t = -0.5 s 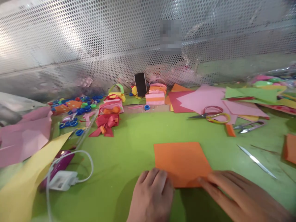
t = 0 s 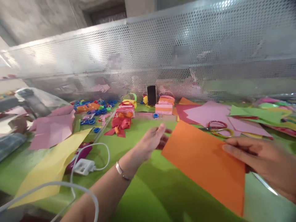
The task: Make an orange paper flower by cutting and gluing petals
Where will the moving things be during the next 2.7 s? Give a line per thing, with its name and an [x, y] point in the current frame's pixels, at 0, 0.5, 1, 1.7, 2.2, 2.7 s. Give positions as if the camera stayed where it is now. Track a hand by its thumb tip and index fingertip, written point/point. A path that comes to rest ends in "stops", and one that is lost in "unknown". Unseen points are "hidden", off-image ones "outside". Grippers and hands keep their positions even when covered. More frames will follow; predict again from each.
orange paper sheet: [208, 162] [208, 155] [191, 152] [182, 150] [197, 182] [177, 178]
left hand: [169, 124]/[173, 134] [179, 140]/[176, 149] [173, 139]/[171, 143] [169, 136]/[167, 140] [183, 155]/[177, 154] [172, 148]/[173, 148]
right hand: [219, 146]/[216, 153] [216, 143]/[216, 151] [210, 143]/[212, 148] [210, 146]/[215, 155] [202, 146]/[214, 155] [197, 158]/[194, 155]

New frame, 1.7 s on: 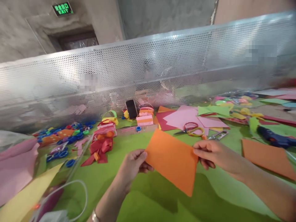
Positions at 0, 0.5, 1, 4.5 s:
orange paper sheet: [173, 159] [190, 190] [170, 194] [183, 186]
left hand: [152, 152]/[152, 156] [167, 170]/[163, 170] [158, 164]/[159, 163] [159, 199]/[158, 188]
right hand: [189, 152]/[196, 160] [183, 154]/[194, 161] [181, 168]/[179, 165] unknown

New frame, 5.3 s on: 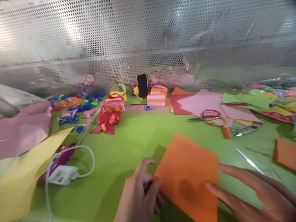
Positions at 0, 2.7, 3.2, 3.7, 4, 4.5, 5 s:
orange paper sheet: [189, 178] [186, 167] [184, 167] [180, 166] [182, 162] [185, 162] [178, 153]
right hand: [218, 189]/[212, 174] [195, 168]/[201, 176] [198, 172]/[202, 177] [194, 163]/[199, 174] [186, 167]/[196, 162] [219, 164]/[220, 168] [196, 161]/[194, 169]

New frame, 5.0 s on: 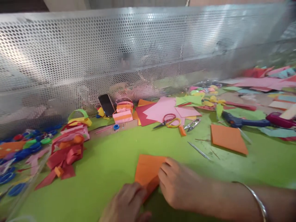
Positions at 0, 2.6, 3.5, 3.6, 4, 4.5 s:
orange paper sheet: [150, 173] [143, 167] [150, 173] [151, 172] [151, 165] [151, 165]
left hand: [145, 202]/[144, 183] [147, 191]/[146, 191] [156, 204]/[145, 191] [157, 206]/[144, 189] [141, 185]/[143, 190] [145, 180]/[143, 173]
right hand: [166, 175]/[166, 183] [159, 152]/[151, 152] unknown

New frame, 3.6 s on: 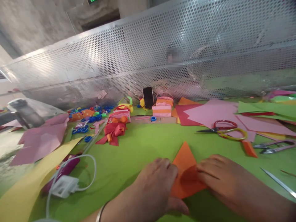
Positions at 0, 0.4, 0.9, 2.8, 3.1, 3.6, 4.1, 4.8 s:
orange paper sheet: [186, 173] [186, 165] [186, 165] [193, 173] [198, 186] [206, 198] [204, 196] [204, 196]
thin metal craft knife: [279, 183] [279, 183] [279, 183] [279, 183] [274, 176] [274, 181] [279, 217] outside
left hand: [190, 212]/[176, 185] [172, 179]/[173, 186] [177, 177]/[175, 169] [176, 198]/[182, 195] [183, 220]/[182, 208] [183, 204]/[187, 199] [191, 204]/[186, 193] outside/[189, 194]
right hand: [206, 176]/[200, 184] [197, 174]/[200, 184] [195, 171]/[197, 178] unknown

